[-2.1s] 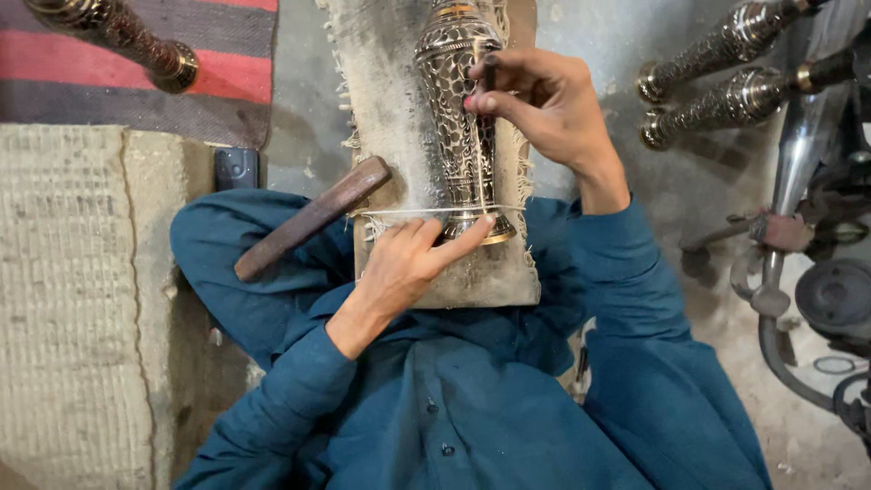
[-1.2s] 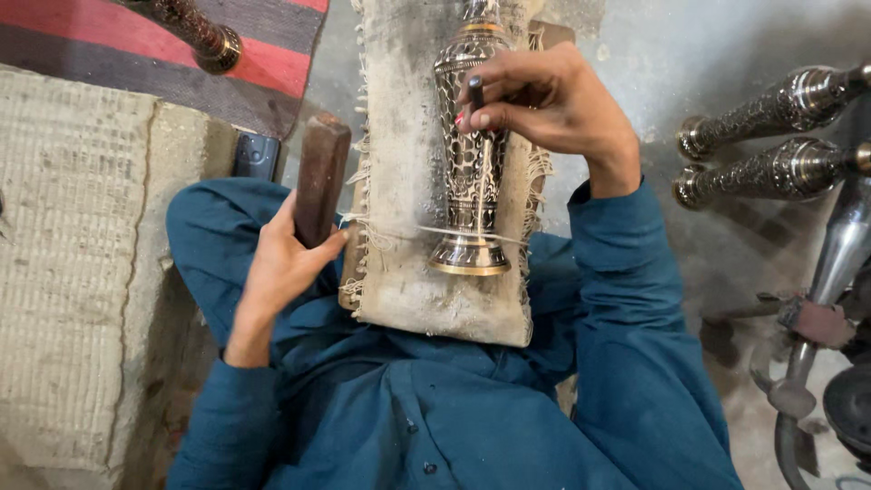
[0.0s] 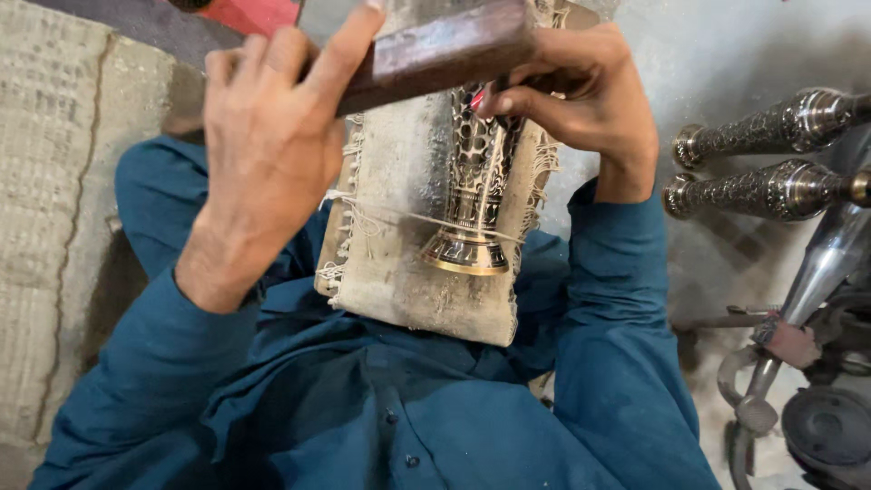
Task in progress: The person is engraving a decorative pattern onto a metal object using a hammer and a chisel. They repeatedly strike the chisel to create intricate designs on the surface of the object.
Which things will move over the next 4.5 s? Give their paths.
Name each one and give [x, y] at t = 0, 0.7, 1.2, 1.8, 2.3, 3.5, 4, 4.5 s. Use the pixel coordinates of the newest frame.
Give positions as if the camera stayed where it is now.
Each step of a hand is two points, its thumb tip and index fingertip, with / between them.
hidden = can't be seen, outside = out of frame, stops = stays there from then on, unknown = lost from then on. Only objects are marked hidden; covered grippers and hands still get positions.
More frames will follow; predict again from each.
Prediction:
dark wooden mallet bar: [361, 76] [357, 55] [340, 47] [351, 53] [335, 81] [314, 71] [311, 54] [342, 62]
small metal chisel: [501, 84] [506, 80] [506, 78] [509, 64] [488, 76] [489, 63] stops
left hand: [322, 114]/[359, 25] [318, 94]/[348, 21] [327, 92]/[325, 4] [331, 111]/[343, 8] [307, 128]/[326, 36] [343, 136]/[303, 76] [329, 103]/outside [308, 102]/[329, 18]
right hand: [491, 105]/[499, 82] [496, 100]/[493, 72] [496, 97]/[494, 73] [498, 86]/[499, 69] [486, 93]/[488, 74] [487, 87]/[483, 61] [479, 94]/[486, 63] [481, 97]/[490, 66]

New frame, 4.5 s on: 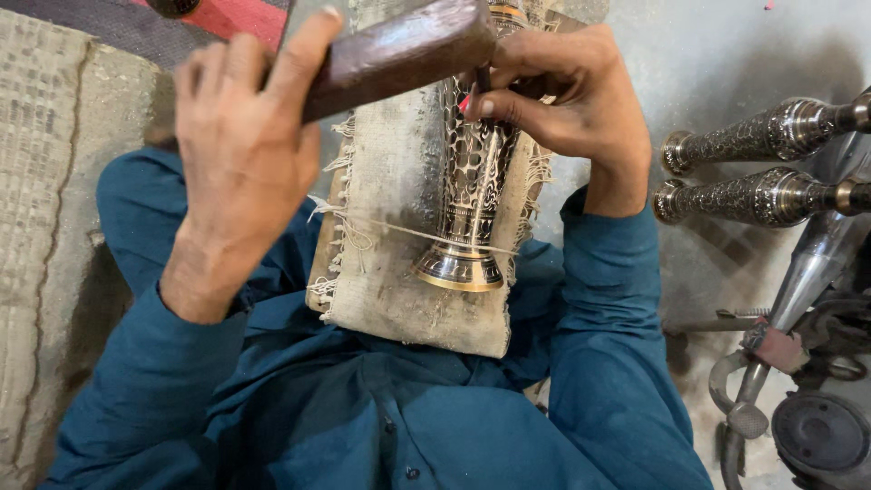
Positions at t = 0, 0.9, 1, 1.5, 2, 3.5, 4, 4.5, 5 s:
dark wooden mallet bar: [333, 79] [326, 66] [311, 45] [341, 65] [336, 49] [329, 89] [298, 198] [281, 209] [290, 200]
small metal chisel: [482, 82] [485, 82] [483, 83] [486, 88] [484, 81] [485, 85] [615, 78] [540, 88] [458, 79]
left hand: [297, 115]/[319, 31] [297, 97]/[320, 13] [308, 102]/outside [302, 104]/[330, 19] [301, 81]/outside [296, 117]/[299, 30] [316, 224]/[309, 143] [497, 310]/[510, 301] [327, 211]/[312, 151]
right hand: [476, 110]/[485, 79] [478, 109]/[477, 81] [476, 107]/[478, 79] [480, 107]/[475, 75] [486, 96]/[480, 69] [488, 108]/[481, 77] [597, 92]/[613, 54] [530, 110]/[532, 86] [465, 108]/[458, 58]

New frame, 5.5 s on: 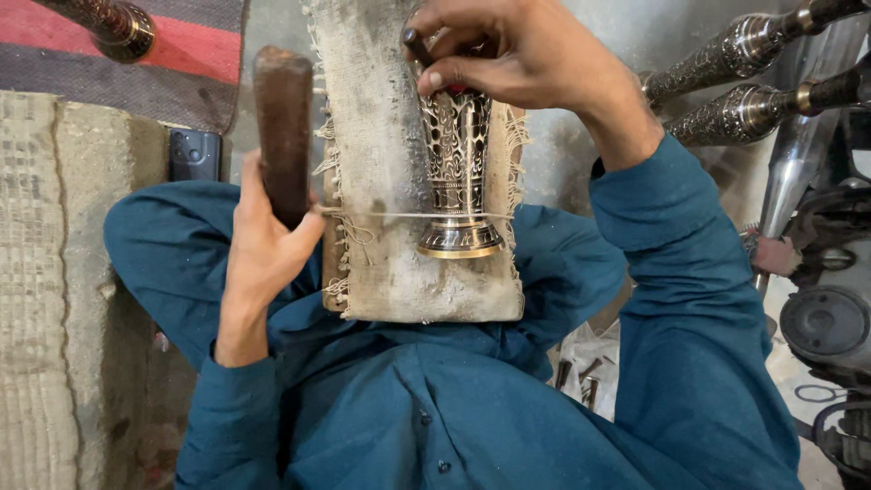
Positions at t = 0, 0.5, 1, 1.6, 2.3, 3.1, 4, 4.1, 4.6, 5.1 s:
dark wooden mallet bar: [284, 150] [255, 80] [311, 98] [260, 69] [301, 85] [254, 57] [281, 110] [269, 106] [268, 110] [271, 126]
small metal chisel: [421, 53] [417, 55] [416, 54] [418, 57] [417, 55] [421, 53] [401, 61] [401, 63] [405, 67] hidden
left hand: [315, 208]/[283, 157] [306, 146]/[252, 71] [301, 151]/[284, 59] [289, 128]/[244, 38] [297, 130]/[277, 57] [289, 112]/[242, 33] [322, 161]/[261, 90] [317, 155]/[249, 84] [303, 140]/[241, 71] [292, 177]/[246, 101]
right hand: [435, 81]/[422, 35] [431, 82]/[413, 35] [433, 79]/[414, 37] [432, 84]/[408, 33] [433, 86]/[417, 46] [432, 79]/[409, 38] [418, 84]/[391, 46] [417, 92]/[393, 52] [418, 97]/[391, 55] outside

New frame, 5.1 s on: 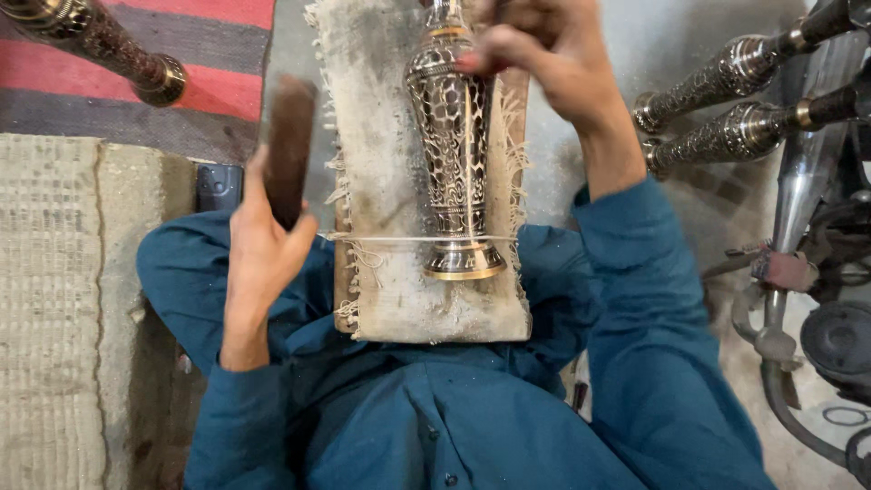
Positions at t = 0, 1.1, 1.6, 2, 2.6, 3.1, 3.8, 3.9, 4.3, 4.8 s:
dark wooden mallet bar: [286, 163] [296, 247] [296, 247] [305, 233] outside outside outside outside outside outside
small metal chisel: hidden [564, 180] [513, 117] [481, 98] [480, 96] [479, 94] stops
left hand: [305, 209]/[264, 142] [506, 282]/[519, 273] [461, 280]/[479, 258] [319, 259]/[312, 222] [295, 23]/outside [277, 4]/outside [306, 21]/outside [303, 22]/outside [312, 20]/outside outside
right hand: [490, 41]/[482, 23] [569, 173]/[572, 162] [507, 124]/[518, 100] [470, 105]/[482, 75] [464, 104]/[476, 78] [472, 100]/[481, 78] [464, 98]/[480, 68] stops

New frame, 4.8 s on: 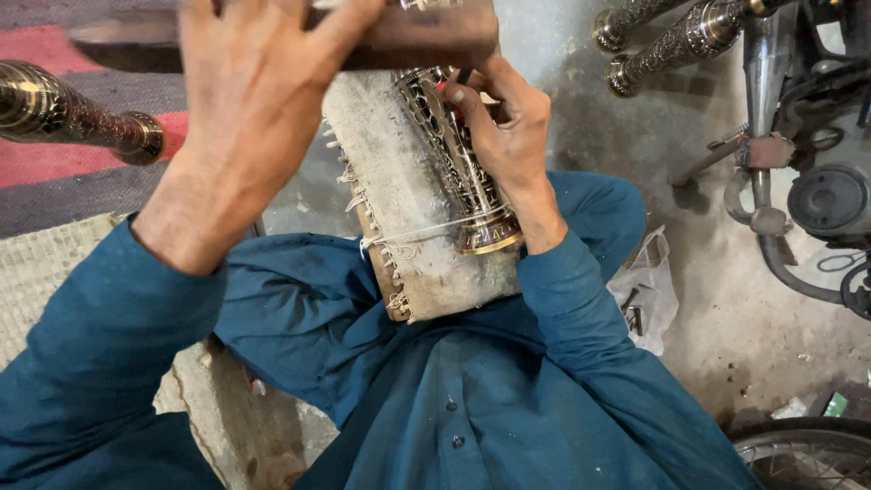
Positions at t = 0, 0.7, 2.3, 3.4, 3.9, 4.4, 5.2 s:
dark wooden mallet bar: [288, 38] [278, 29] [267, 31] [337, 17] [314, 20] [285, 15] [310, 29]
small metal chisel: [463, 76] [463, 73] [465, 53] [460, 52] [460, 53] [460, 54] [484, 54]
left hand: [304, 50]/[350, 3] [303, 41]/outside [248, 50]/outside [295, 58]/outside [285, 43]/outside [275, 38]/outside [285, 81]/outside
right hand: [455, 85]/[460, 52] [454, 83]/[457, 48] [452, 67]/[452, 36] [449, 66]/[455, 28] [451, 66]/[454, 25] [449, 66]/[449, 40] [469, 62]/[463, 32]

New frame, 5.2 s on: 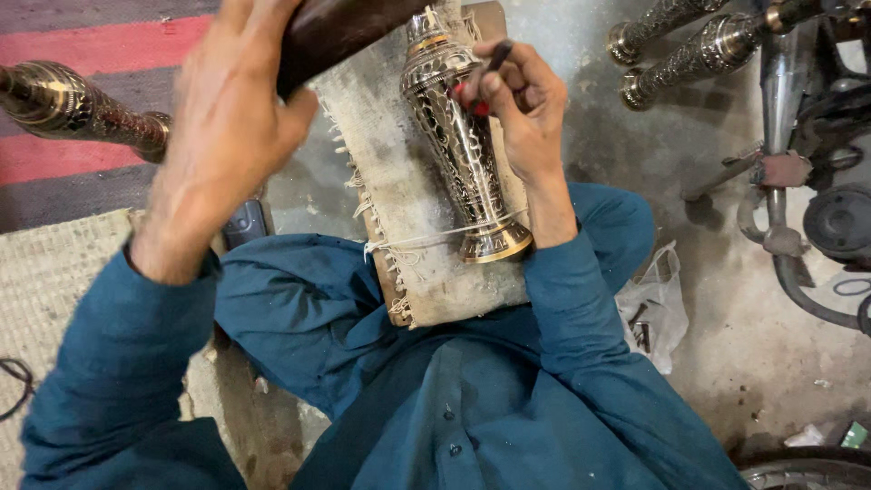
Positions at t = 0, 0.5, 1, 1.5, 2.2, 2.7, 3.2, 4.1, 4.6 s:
dark wooden mallet bar: [320, 41] [340, 50] [342, 39] [329, 39] [346, 40] [319, 42] [328, 27] [305, 101] [356, 295]
small metal chisel: [491, 67] [473, 82] [466, 82] [471, 79] [471, 78] [471, 78] [470, 77] [530, 72] [542, 139]
left hand: [296, 89]/outside [319, 105]/[317, 13] [304, 66]/[332, 5] [324, 83]/[314, 1] [306, 78]/[338, 3] [303, 45]/outside [308, 57]/outside [296, 162]/[281, 93] [363, 325]/[351, 278]
right hand: [477, 74]/[472, 44] [466, 97]/[466, 64] [464, 97]/[466, 65] [463, 93]/[465, 65] [463, 92]/[464, 67] [463, 92]/[465, 58] [461, 93]/[463, 59] [533, 59]/[526, 39] [541, 132]/[542, 112]

